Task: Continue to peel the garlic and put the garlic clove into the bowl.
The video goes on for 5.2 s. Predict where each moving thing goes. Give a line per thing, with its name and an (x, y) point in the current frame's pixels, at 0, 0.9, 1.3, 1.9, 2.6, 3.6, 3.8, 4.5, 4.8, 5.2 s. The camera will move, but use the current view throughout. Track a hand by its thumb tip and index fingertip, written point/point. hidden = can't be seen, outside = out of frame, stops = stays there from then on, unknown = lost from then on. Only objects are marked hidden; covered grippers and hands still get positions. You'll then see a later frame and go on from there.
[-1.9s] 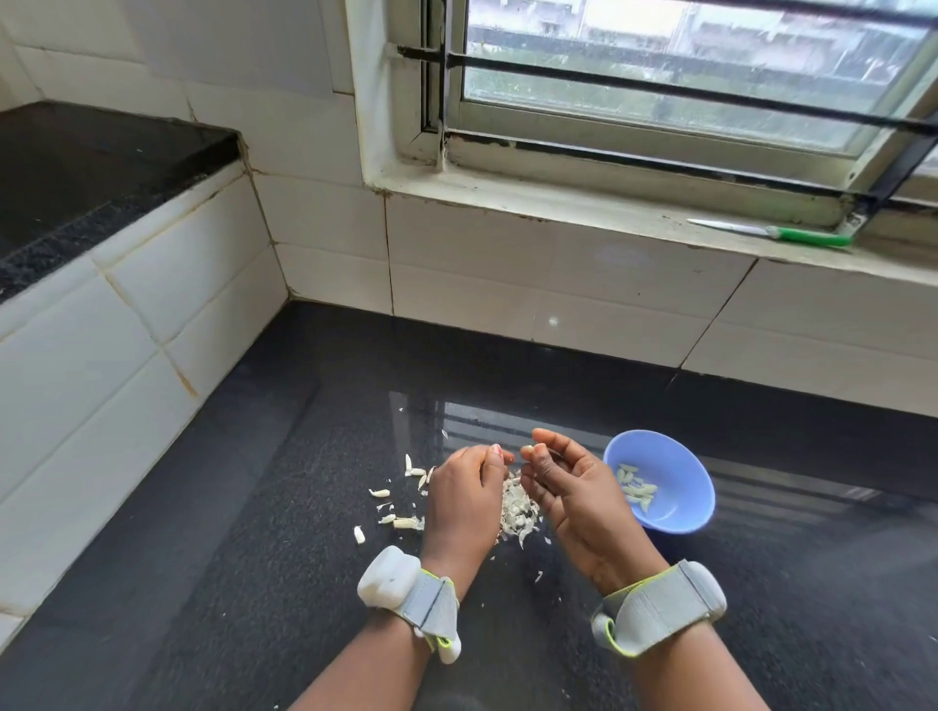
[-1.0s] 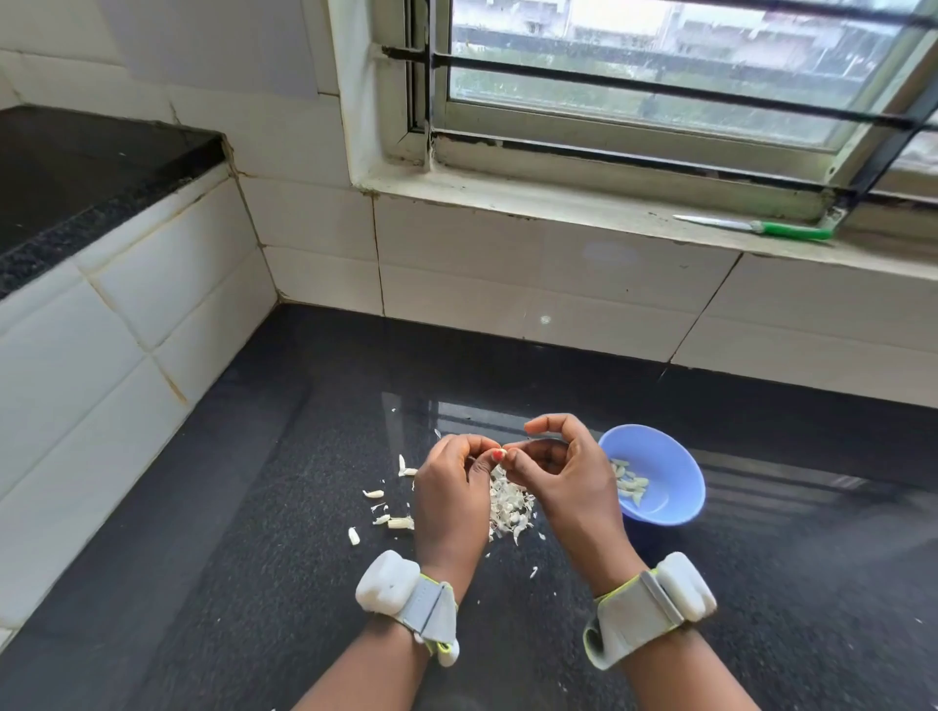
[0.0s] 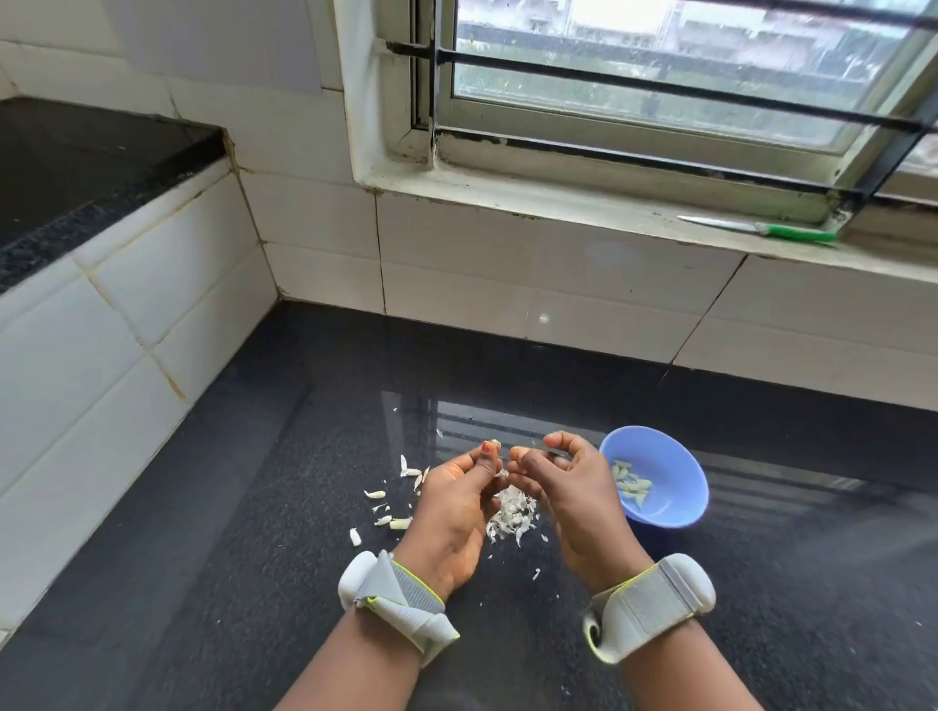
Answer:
small garlic clove: (495, 444) (510, 460) hidden hidden hidden hidden hidden hidden hidden hidden
plump garlic clove: (400, 523) (400, 523) (400, 523) (400, 523) (400, 523) (400, 523) (400, 523) (415, 519) (451, 528) (503, 539)
left hand: (497, 446)/(507, 452) (502, 455)/(515, 461) (494, 459)/(505, 465) (355, 438)/(369, 432) (324, 452)/(337, 445) (353, 460)/(364, 458) (354, 459)/(366, 457) (381, 481)/(392, 477) (448, 526)/(445, 508) (500, 537)/(506, 533)
right hand: (518, 458)/(534, 441) (516, 452)/(517, 461) (557, 437)/(555, 443) (465, 413)/(452, 411) (467, 425)/(454, 419) (486, 455)/(485, 457) (498, 461)/(481, 459) (419, 517)/(418, 515) (443, 531)/(445, 521) (497, 537)/(497, 523)

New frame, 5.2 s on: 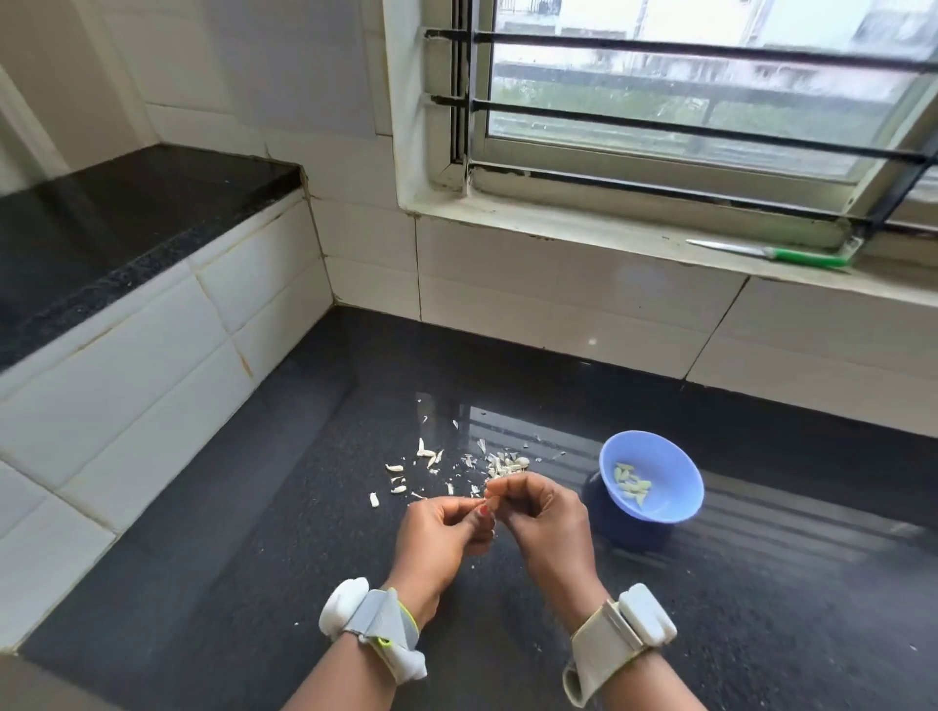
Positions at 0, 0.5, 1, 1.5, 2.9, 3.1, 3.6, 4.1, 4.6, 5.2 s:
plump garlic clove: (490, 504) (485, 481) (479, 473) (490, 466) (500, 470) (512, 472) (514, 470) (517, 472) (508, 466) (513, 460)
left hand: (491, 507)/(496, 504) (488, 487)/(498, 477) (471, 469)/(481, 462) (489, 468)/(492, 464) (500, 469)/(505, 482) (514, 473)/(516, 487) (509, 475)/(511, 482) (522, 473)/(524, 480) (516, 471)/(520, 479) (510, 464)/(514, 458)
right hand: (490, 508)/(488, 493) (494, 476)/(512, 463) (514, 500)/(492, 488) (487, 466)/(493, 471) (499, 470)/(500, 461) (511, 471)/(515, 464) (518, 462)/(515, 459) (518, 471)/(512, 471) (513, 467)/(508, 463) (519, 458)/(513, 461)

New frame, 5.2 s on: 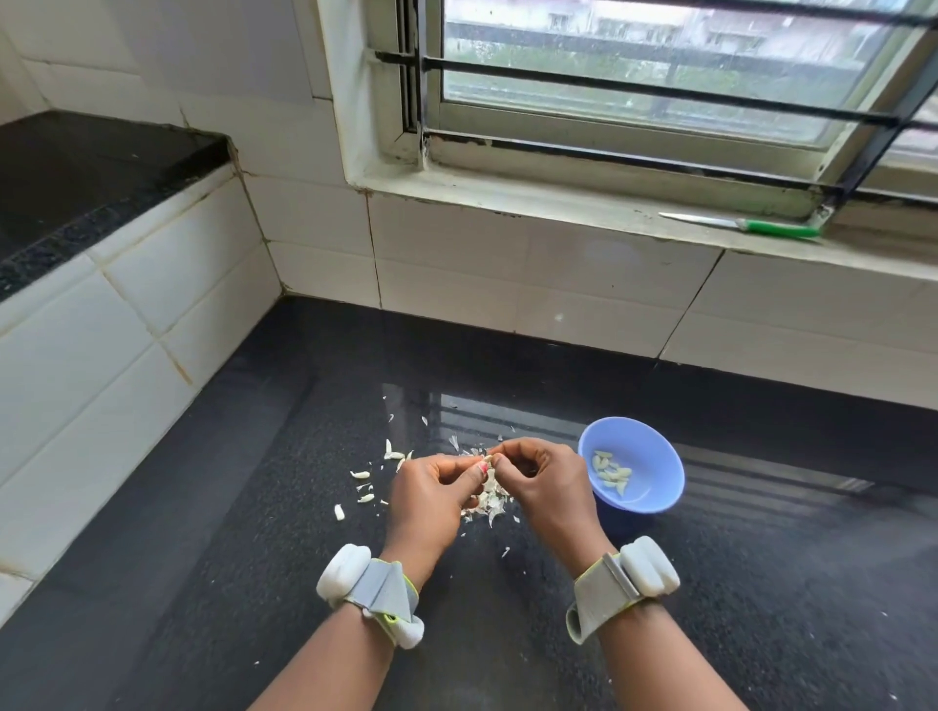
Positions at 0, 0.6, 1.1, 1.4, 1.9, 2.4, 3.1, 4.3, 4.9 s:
left hand: (485, 465)/(490, 459) (477, 463)/(481, 463) (479, 464)/(486, 470) (491, 464)/(494, 464) (488, 461)/(486, 464) (480, 459)/(483, 465) (485, 467)/(491, 478) (473, 453)/(484, 455) (475, 458)/(480, 467)
right hand: (494, 458)/(488, 463) (495, 458)/(485, 447) (490, 465)/(485, 454) (495, 455)/(491, 453) (486, 472)/(483, 454) (489, 469)/(482, 454) (484, 465)/(483, 469) (473, 463)/(479, 448) (478, 466)/(471, 446)

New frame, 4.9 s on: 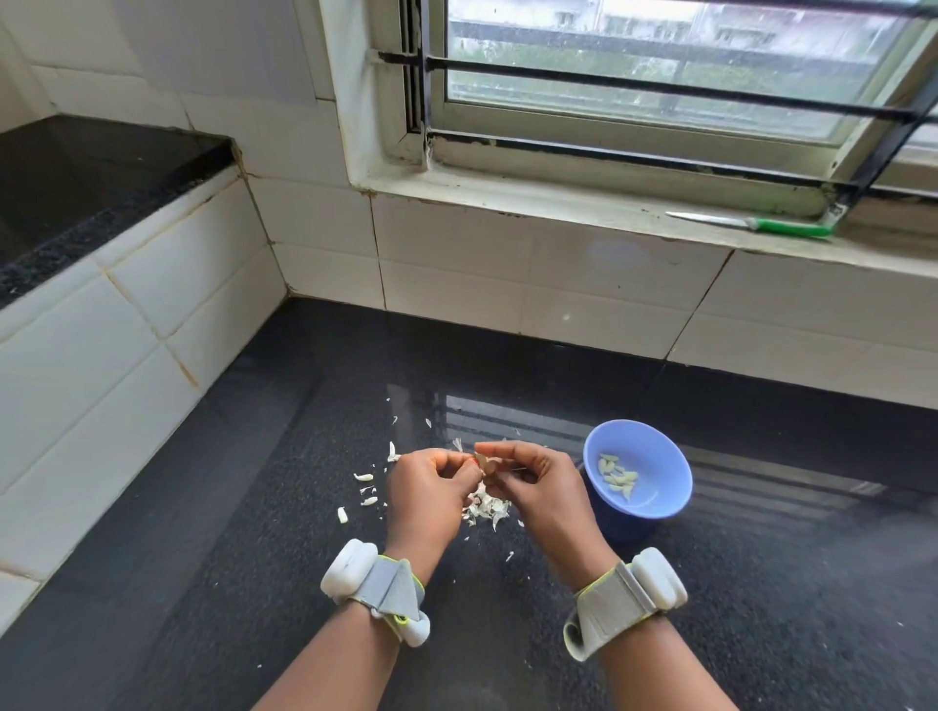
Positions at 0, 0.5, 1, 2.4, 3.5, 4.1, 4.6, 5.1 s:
plump garlic clove: (482, 462) (484, 460) (497, 453) (492, 451) (502, 454) (497, 446) (484, 451) (483, 452)
left hand: (479, 462)/(483, 470) (477, 461)/(480, 466) (486, 457)/(476, 471) (487, 449)/(486, 441) (482, 458)/(496, 463) (490, 446)/(496, 451) (471, 442)/(476, 446) (477, 446)/(489, 447)
right hand: (481, 470)/(475, 450) (482, 472)/(481, 450) (505, 455)/(502, 452) (492, 453)/(495, 446) (513, 439)/(501, 443) (505, 441)/(499, 441) (489, 449)/(488, 446) (495, 457)/(490, 451)

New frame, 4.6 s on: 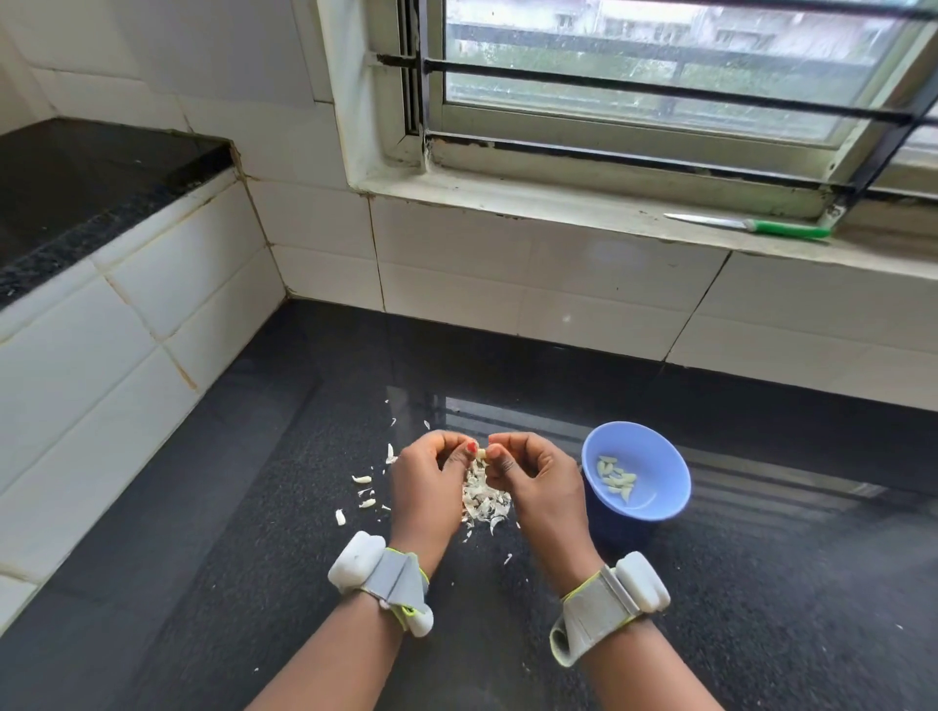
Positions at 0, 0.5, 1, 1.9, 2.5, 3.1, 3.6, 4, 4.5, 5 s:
plump garlic clove: (482, 453) (480, 454) (486, 447) (503, 451) (501, 449) (501, 455) (499, 453) (502, 443) (511, 440) (499, 442)
left hand: (469, 444)/(474, 448) (475, 448)/(487, 449) (479, 441)/(486, 447) (493, 449)/(500, 440) (496, 445)/(498, 447) (498, 451)/(502, 453) (491, 448)/(494, 454) (471, 443)/(485, 448) (463, 451)/(484, 465) (492, 436)/(494, 445)
right hand: (487, 452)/(486, 448) (493, 459)/(488, 454) (486, 459)/(485, 444) (512, 451)/(507, 444) (510, 446)/(506, 439) (505, 450)/(503, 442) (503, 453)/(502, 444) (508, 449)/(512, 435) (523, 439)/(513, 435) (506, 443)/(499, 440)

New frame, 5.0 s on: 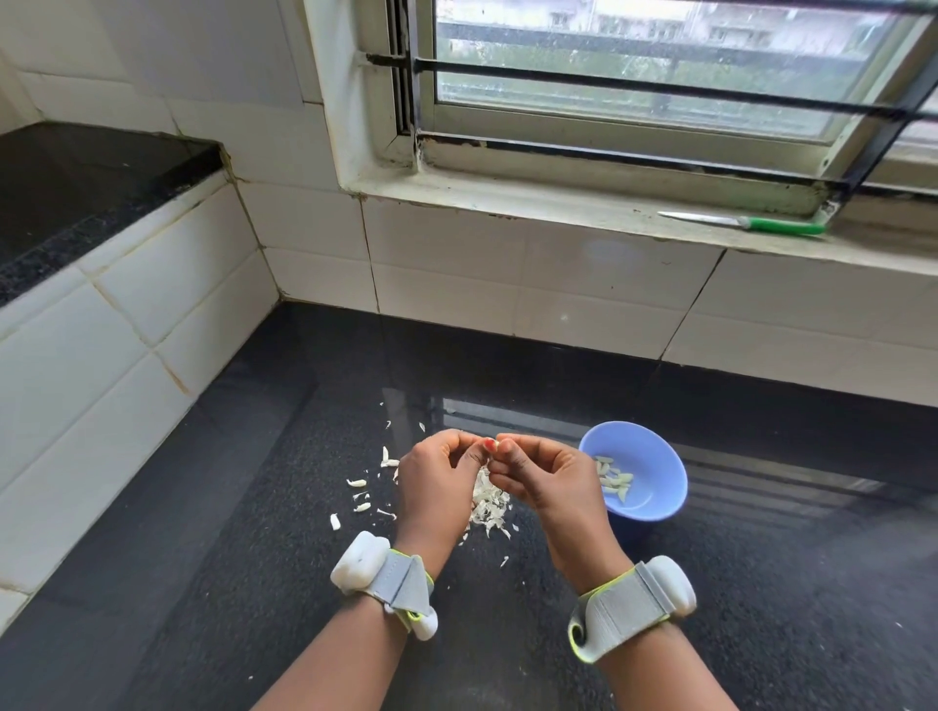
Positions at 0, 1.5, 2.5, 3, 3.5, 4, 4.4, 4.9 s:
plump garlic clove: (494, 444) (498, 442) (497, 440) (496, 439) (490, 438) (494, 445) (524, 440) hidden
left hand: (486, 438)/(488, 447) (454, 460)/(482, 447) (488, 434)/(491, 434) (491, 431)/(491, 436) (480, 436)/(482, 429) (479, 442)/(481, 429) (478, 427)/(489, 428) (417, 422)/(498, 442)
right hand: (500, 445)/(493, 442) (506, 448)/(495, 444) (507, 446)/(499, 438) (502, 447)/(499, 435) (511, 480)/(510, 488) (495, 453)/(507, 426) (531, 443)/(539, 414) (614, 456)/(605, 446)

